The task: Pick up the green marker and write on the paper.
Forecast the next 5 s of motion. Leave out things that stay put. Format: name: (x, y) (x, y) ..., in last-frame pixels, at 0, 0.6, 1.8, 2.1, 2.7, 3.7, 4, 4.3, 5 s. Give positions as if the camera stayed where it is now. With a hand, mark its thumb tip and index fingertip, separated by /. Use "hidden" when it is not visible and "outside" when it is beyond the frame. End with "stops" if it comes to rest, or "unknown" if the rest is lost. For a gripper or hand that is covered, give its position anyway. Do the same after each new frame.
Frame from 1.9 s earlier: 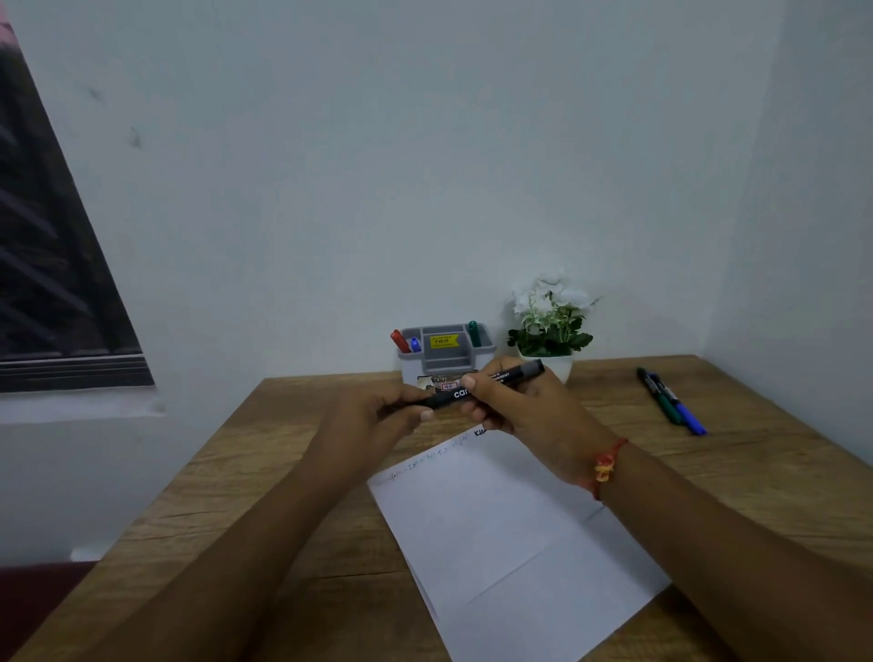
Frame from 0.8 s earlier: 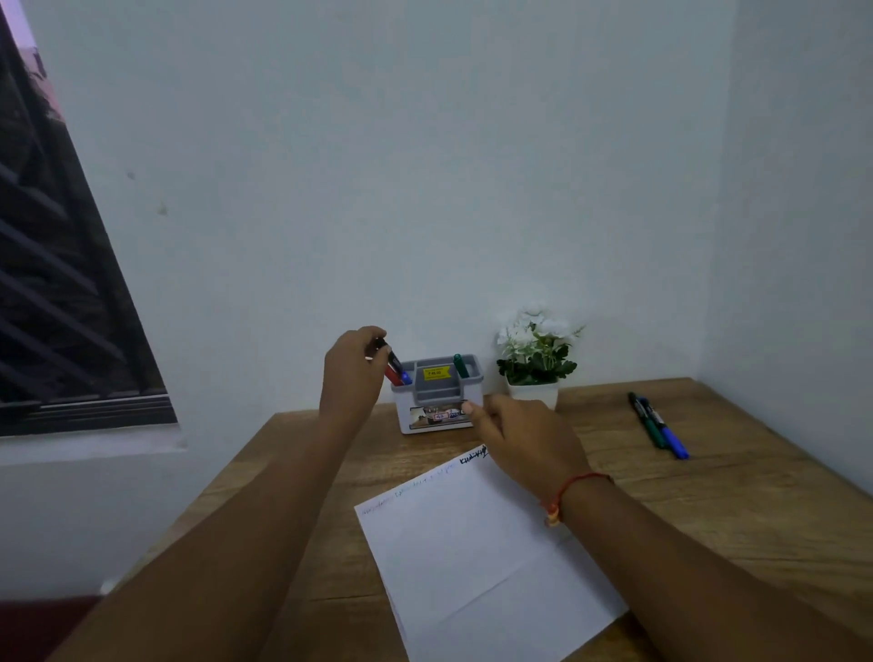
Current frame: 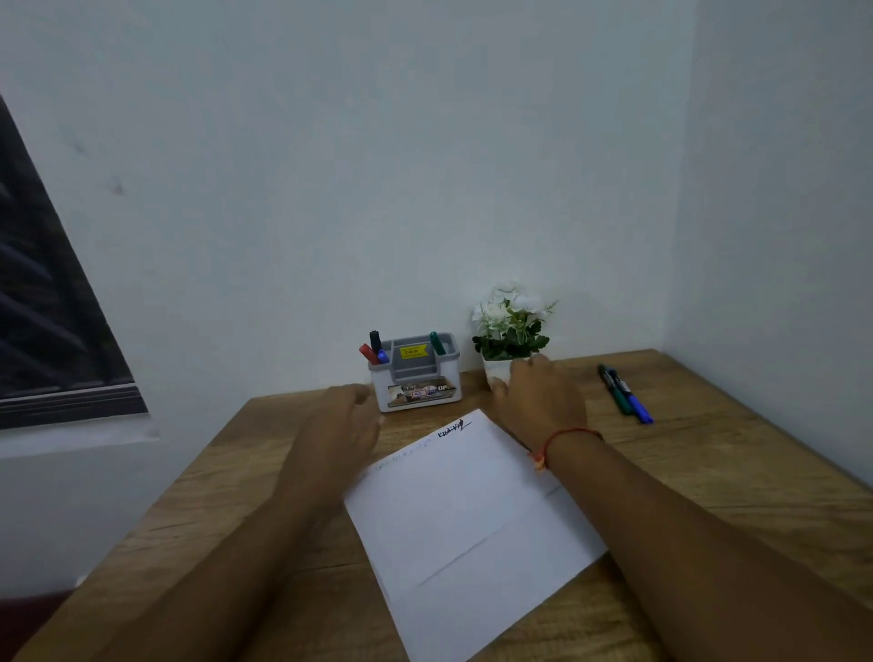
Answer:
green marker: (614, 389) (592, 371) (553, 336) (559, 334) (454, 364) (439, 402) (436, 405) (441, 401) (484, 361)
green marker cap: (623, 405) hidden hidden (583, 339) (429, 357) (371, 434) stops
left hand: (375, 414)/(369, 389) (384, 431)/(384, 410) (386, 419)/(385, 406) (385, 419)/(384, 407) (383, 391)/(386, 376) (366, 434)/(366, 427) (370, 446)/(363, 428) (368, 436)/(362, 422) (376, 474)/(385, 455)
right hand: (497, 372)/(515, 374) (585, 395)/(585, 394) (575, 343)/(556, 345) (555, 334)/(565, 324) (443, 363)/(442, 369) (445, 396)/(436, 392) (441, 405)/(436, 401) (445, 402)/(433, 407) (469, 372)/(470, 391)

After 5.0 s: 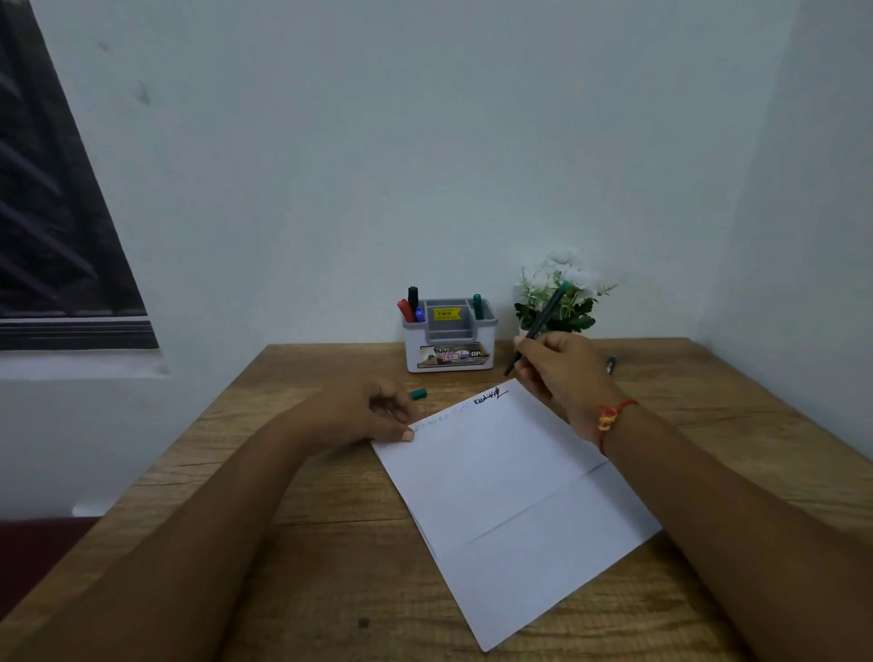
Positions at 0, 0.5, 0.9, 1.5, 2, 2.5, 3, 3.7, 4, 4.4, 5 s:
green marker: (537, 328) (465, 381) (456, 386) (438, 413) (436, 415) (435, 410) (436, 411) (439, 408) (440, 408) stops
left hand: (415, 431)/(423, 414) (411, 438)/(419, 420) (381, 445)/(405, 424) (380, 447)/(405, 425) stops
right hand: (518, 338)/(519, 358) (442, 396)/(441, 406) (421, 406)/(417, 409) (402, 440)/(409, 443) (400, 439)/(409, 446) (393, 438)/(415, 448) (398, 438)/(411, 446) (401, 438)/(408, 441) (404, 434)/(409, 439) (402, 435)/(407, 439) (408, 431)/(417, 437)

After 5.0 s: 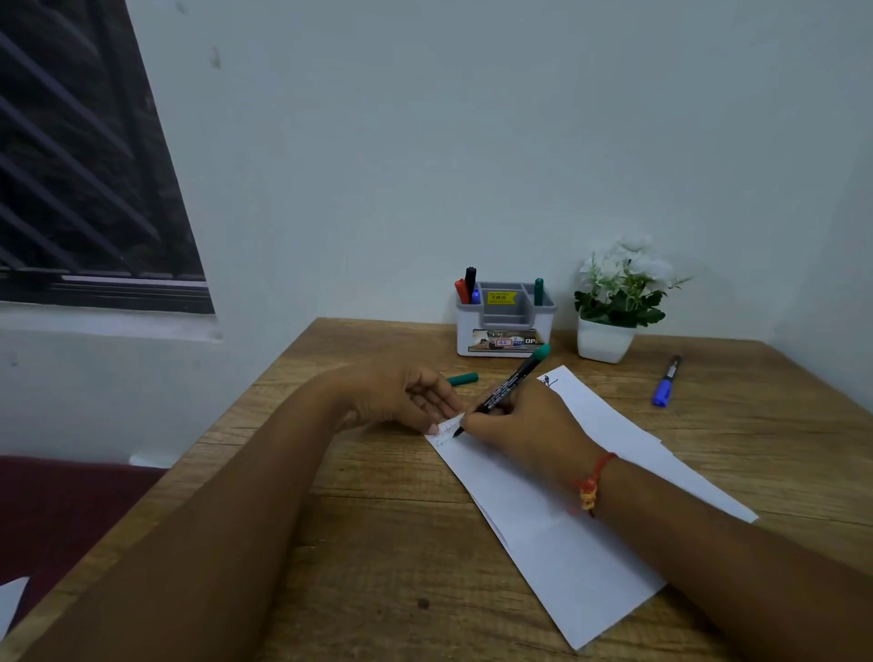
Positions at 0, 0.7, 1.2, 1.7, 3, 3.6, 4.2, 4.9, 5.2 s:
green marker: (503, 389) (506, 390) (507, 389) (517, 382) (546, 340) (539, 344) (539, 344) (509, 259) (533, 258)
green marker cap: (464, 379) (464, 379) (463, 379) (465, 379) (461, 355) (481, 353) (491, 350) (477, 257) (512, 243)
left hand: (432, 435)/(458, 409) (432, 434)/(459, 408) (432, 434)/(459, 409) (434, 434)/(460, 410) (446, 353)/(458, 344) (464, 357)/(475, 347) (475, 359)/(484, 340) (453, 259)/(455, 240) (503, 242)/(503, 225)
right hand: (464, 415)/(471, 422) (470, 415)/(473, 426) (470, 417)/(471, 427) (479, 403)/(474, 408) (542, 330)/(528, 340) (535, 329)/(521, 346) (530, 330)/(518, 358) (528, 352)/(539, 364) (530, 352)/(542, 361)

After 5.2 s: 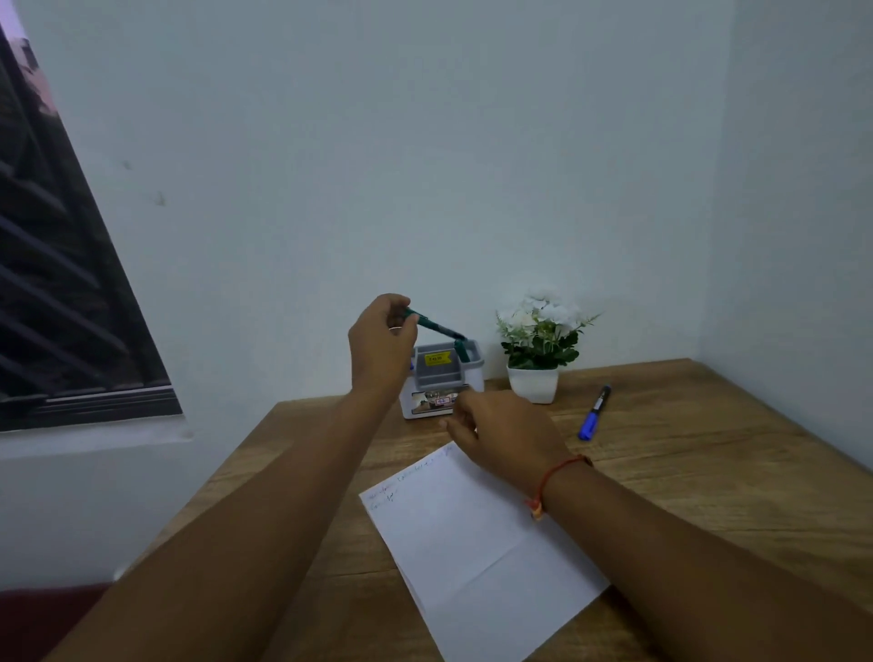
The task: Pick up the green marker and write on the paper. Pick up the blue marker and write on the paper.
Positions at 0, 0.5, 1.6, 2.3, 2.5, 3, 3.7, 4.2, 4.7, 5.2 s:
green marker: (434, 326) (472, 355) stops
blue marker: (595, 412) (595, 412) (593, 394) (509, 386) (468, 404) (446, 429) (460, 420) (452, 434) (447, 472) (437, 426)
green marker cap: (413, 317) (472, 355) stops
blue marker cap: (588, 427) (588, 427) hidden (486, 383) (443, 402) (422, 429) (385, 433) (392, 442) stops
left hand: (409, 316)/(407, 302) (443, 333)/(443, 311) (401, 445)/(405, 440) (404, 434)/(405, 428) (410, 430)/(408, 411) (420, 433)/(425, 420) (376, 439)/(378, 418) (388, 451)/(382, 429) (387, 458)/(389, 450) (388, 496)/(402, 468)
right hand: (443, 411)/(461, 416) (446, 412)/(464, 421) (555, 420)/(554, 422) (495, 389)/(490, 382) (449, 409)/(450, 404) (430, 426)/(433, 433) (462, 416)/(461, 410) (450, 434)/(446, 422) (446, 430)/(418, 440) (406, 447)/(406, 473)

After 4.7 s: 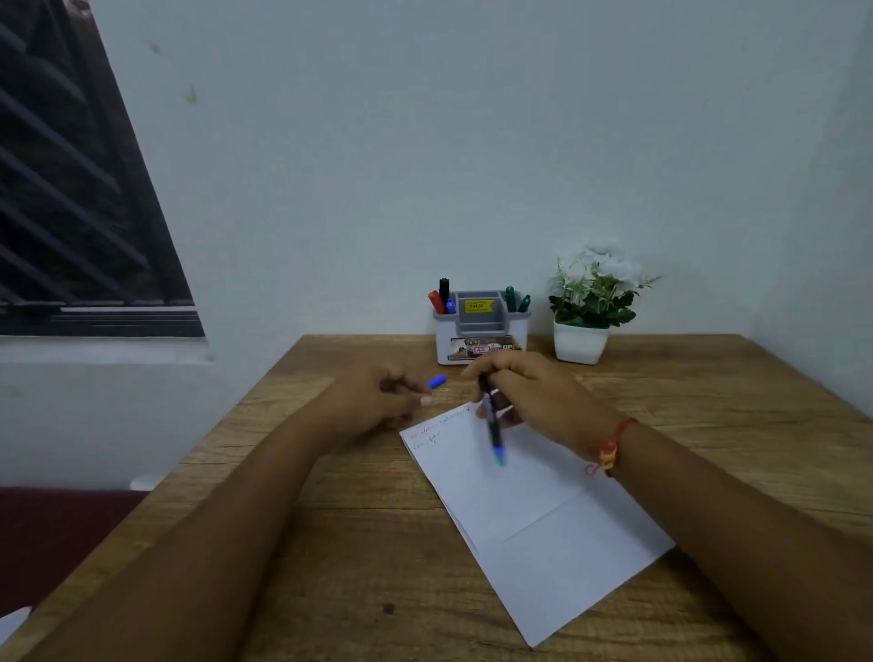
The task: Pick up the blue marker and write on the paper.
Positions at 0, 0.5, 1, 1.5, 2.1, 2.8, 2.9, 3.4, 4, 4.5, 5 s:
blue marker: (492, 419) (486, 372) (491, 383) (493, 391) (492, 394) (492, 392) (491, 393) (495, 391) stops
left hand: (432, 399)/(433, 391) (430, 436)/(444, 411) (430, 435)/(447, 420) stops
right hand: (498, 377)/(468, 384) (455, 389)/(452, 416) (456, 423)/(452, 426) (456, 410)/(457, 429) (457, 415)/(465, 436) (460, 414)/(468, 438) (460, 415)/(467, 438) (465, 414)/(470, 438) (466, 416)/(475, 440) (472, 405)/(477, 423) (469, 412)/(466, 416)

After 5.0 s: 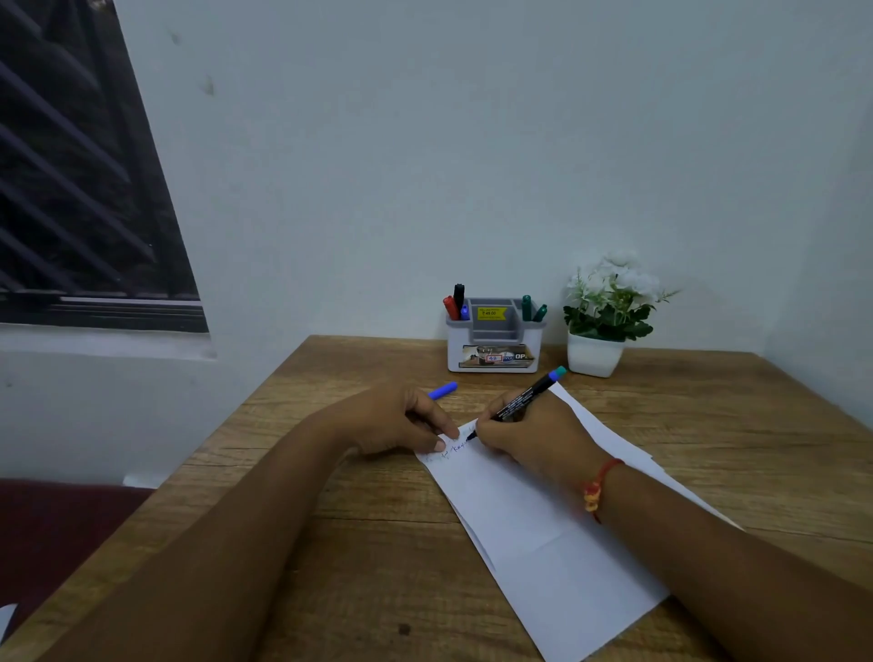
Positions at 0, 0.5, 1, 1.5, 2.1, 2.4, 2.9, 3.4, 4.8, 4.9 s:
blue marker: (517, 403) (519, 402) (513, 404) (547, 379) (537, 382) (538, 381) (538, 364) (530, 364) (511, 364) (509, 358)
blue marker cap: (443, 390) (443, 391) (442, 390) (445, 389) (440, 393) (434, 391) (444, 365) (455, 363) stops
left hand: (444, 441)/(460, 431) (445, 441)/(461, 430) (442, 443)/(460, 430) (446, 430)/(455, 422) (436, 400)/(443, 382) (416, 386)/(433, 369) (431, 365)/(447, 353) (438, 365)/(460, 352) (457, 380)/(465, 362) (459, 373)/(460, 355)
right hand: (484, 423)/(480, 427) (488, 423)/(485, 429) (475, 427)/(478, 434) (508, 390)/(503, 393) (505, 371)/(493, 382) (504, 370)/(499, 380) (520, 345)/(498, 353) (525, 340)/(497, 352) (512, 345)/(490, 358) (516, 337)/(489, 353)

